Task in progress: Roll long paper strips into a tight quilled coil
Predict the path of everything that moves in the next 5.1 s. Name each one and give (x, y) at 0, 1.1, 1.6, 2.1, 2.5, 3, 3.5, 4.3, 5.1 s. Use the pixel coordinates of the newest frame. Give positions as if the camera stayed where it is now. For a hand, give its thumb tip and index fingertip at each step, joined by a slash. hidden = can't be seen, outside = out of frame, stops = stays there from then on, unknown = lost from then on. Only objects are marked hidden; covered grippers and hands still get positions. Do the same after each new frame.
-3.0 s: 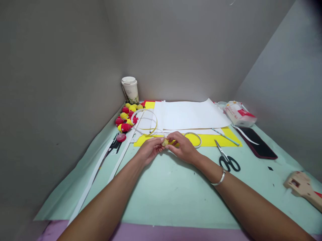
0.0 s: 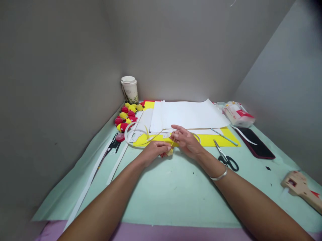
yellow paper coil with trailing strip: (170, 152) (168, 151) (170, 152) (168, 151) (167, 148) (163, 141) (163, 141) (165, 143) (164, 140)
left hand: (171, 148)/(173, 150) (170, 146)/(171, 149) (171, 148)/(172, 151) (170, 147)/(172, 149) (168, 144)/(170, 145) (163, 139)/(164, 139) (163, 138)/(165, 139) (165, 141)/(166, 141) (163, 138)/(165, 139)
right hand: (175, 135)/(172, 127) (203, 114)/(199, 116) (206, 112)/(197, 115) (234, 106)/(234, 103) (212, 113)/(211, 113) (170, 144)/(170, 140) (165, 147)/(165, 140) (167, 148)/(165, 143) (167, 146)/(167, 139)

